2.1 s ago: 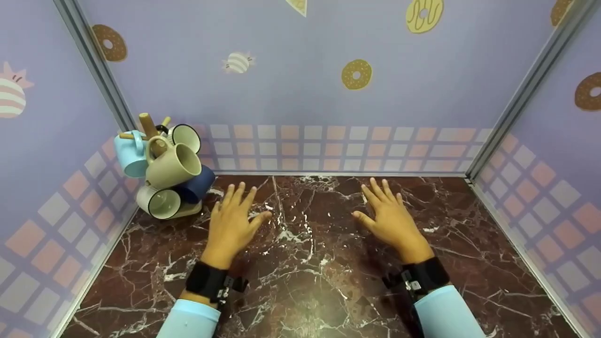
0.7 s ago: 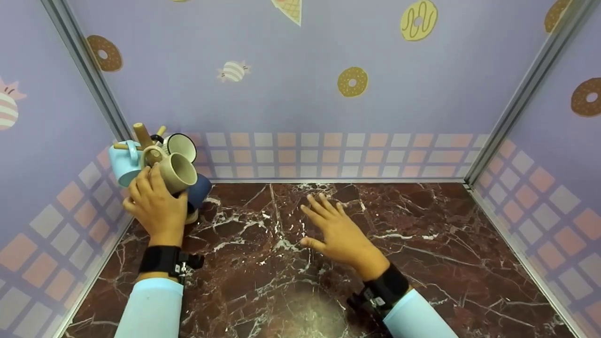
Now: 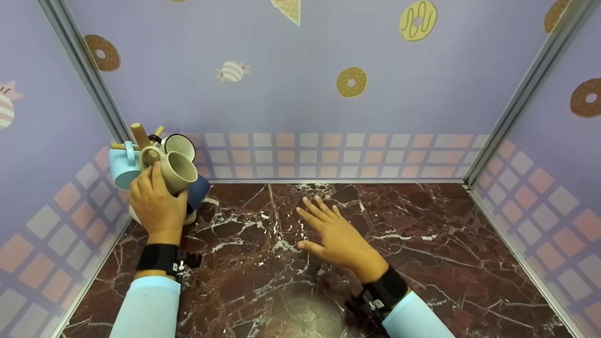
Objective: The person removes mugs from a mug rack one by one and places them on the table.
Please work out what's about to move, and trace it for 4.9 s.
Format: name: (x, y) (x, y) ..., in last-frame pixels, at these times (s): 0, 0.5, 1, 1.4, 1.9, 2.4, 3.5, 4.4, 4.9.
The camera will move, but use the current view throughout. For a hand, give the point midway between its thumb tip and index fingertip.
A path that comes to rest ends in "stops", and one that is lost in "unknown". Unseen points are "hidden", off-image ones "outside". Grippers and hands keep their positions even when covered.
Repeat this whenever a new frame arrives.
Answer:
beige ceramic mug: (174, 172) (177, 169) (190, 168) (229, 176) (287, 201) (308, 225) (313, 245) (349, 204) (390, 189)
left hand: (171, 171) (173, 168) (188, 167) (226, 175) (281, 201) (303, 227) (307, 244) (303, 208) (328, 237)
right hand: (294, 222) (298, 219) (308, 211) (319, 204) (327, 199) (326, 197) (329, 224) (371, 196) (410, 189)

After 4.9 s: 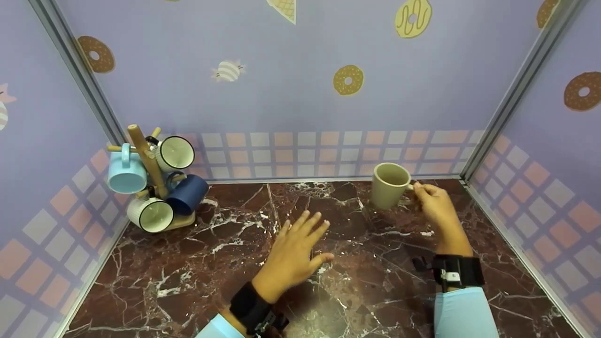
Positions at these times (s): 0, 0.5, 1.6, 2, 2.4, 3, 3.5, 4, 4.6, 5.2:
beige ceramic mug: (390, 185) (425, 191) (441, 194) stops
left hand: (328, 234) (339, 251) unknown
right hand: (408, 185) (437, 195) (453, 202) (458, 202) (462, 193) (424, 174) (366, 178) (342, 191) (324, 202) (313, 211)

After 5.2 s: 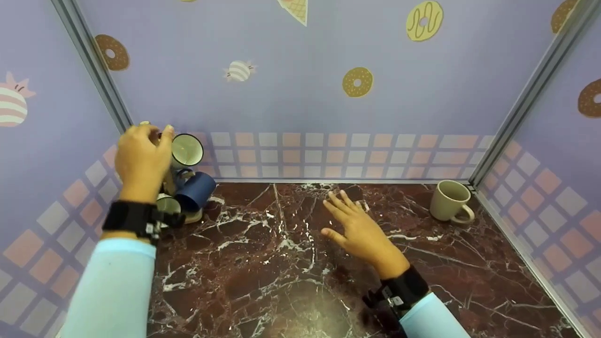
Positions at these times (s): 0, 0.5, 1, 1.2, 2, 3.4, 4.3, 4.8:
white ribbed mug with black rim: (186, 150) (186, 150) (185, 151) (184, 151) (181, 162) (179, 169) (175, 172) (173, 171)
left hand: (164, 126) (154, 124) (150, 121) (149, 121) (150, 131) (149, 124) (157, 124) (155, 123)
right hand: (319, 212) (309, 221) (305, 225) unknown

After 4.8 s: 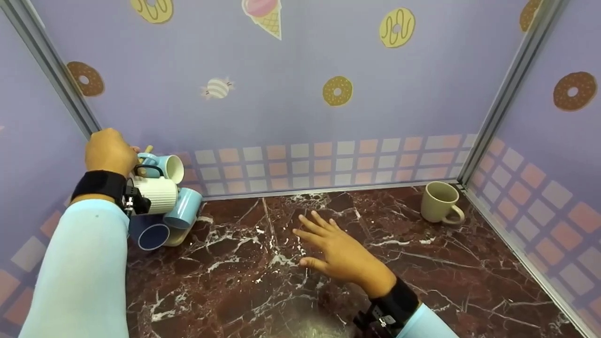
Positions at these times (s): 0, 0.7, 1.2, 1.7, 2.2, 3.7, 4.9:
white ribbed mug with black rim: (155, 195) (154, 195) (154, 195) (151, 196) (151, 196) (210, 199) (293, 244)
left hand: (133, 147) (125, 142) (117, 162) (129, 188) (142, 187) (205, 187) (294, 235)
right hand: (293, 241) (292, 240) (290, 244) (288, 247) (287, 248) (297, 235) (313, 235)

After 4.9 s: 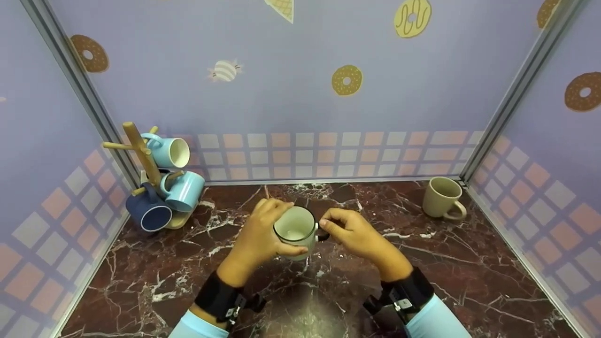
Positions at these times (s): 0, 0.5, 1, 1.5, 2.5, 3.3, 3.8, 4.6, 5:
white ribbed mug with black rim: (297, 232) (298, 232) (304, 223) (338, 201) (403, 197) stops
left hand: (298, 223) (301, 225) (297, 213) (312, 226) (343, 267) (346, 273) (346, 274) (333, 259) (315, 238)
right hand: (317, 223) (319, 229) (325, 219) (356, 201) (413, 200) (414, 204) (415, 203) (420, 181) (385, 179)

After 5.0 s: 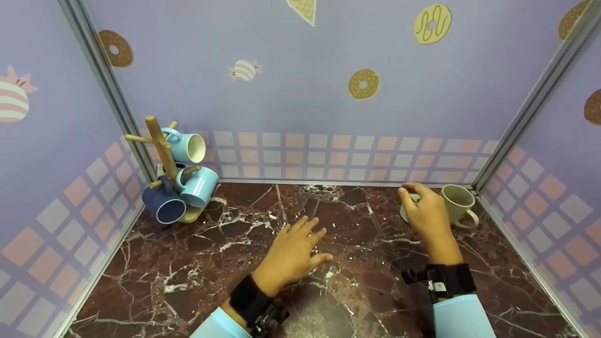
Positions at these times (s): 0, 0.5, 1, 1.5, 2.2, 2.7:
left hand: (326, 239) (297, 216) (263, 195) (237, 181) (174, 143) (150, 114)
right hand: (398, 183) (362, 184) (336, 201) (327, 210) (324, 215) (321, 216)

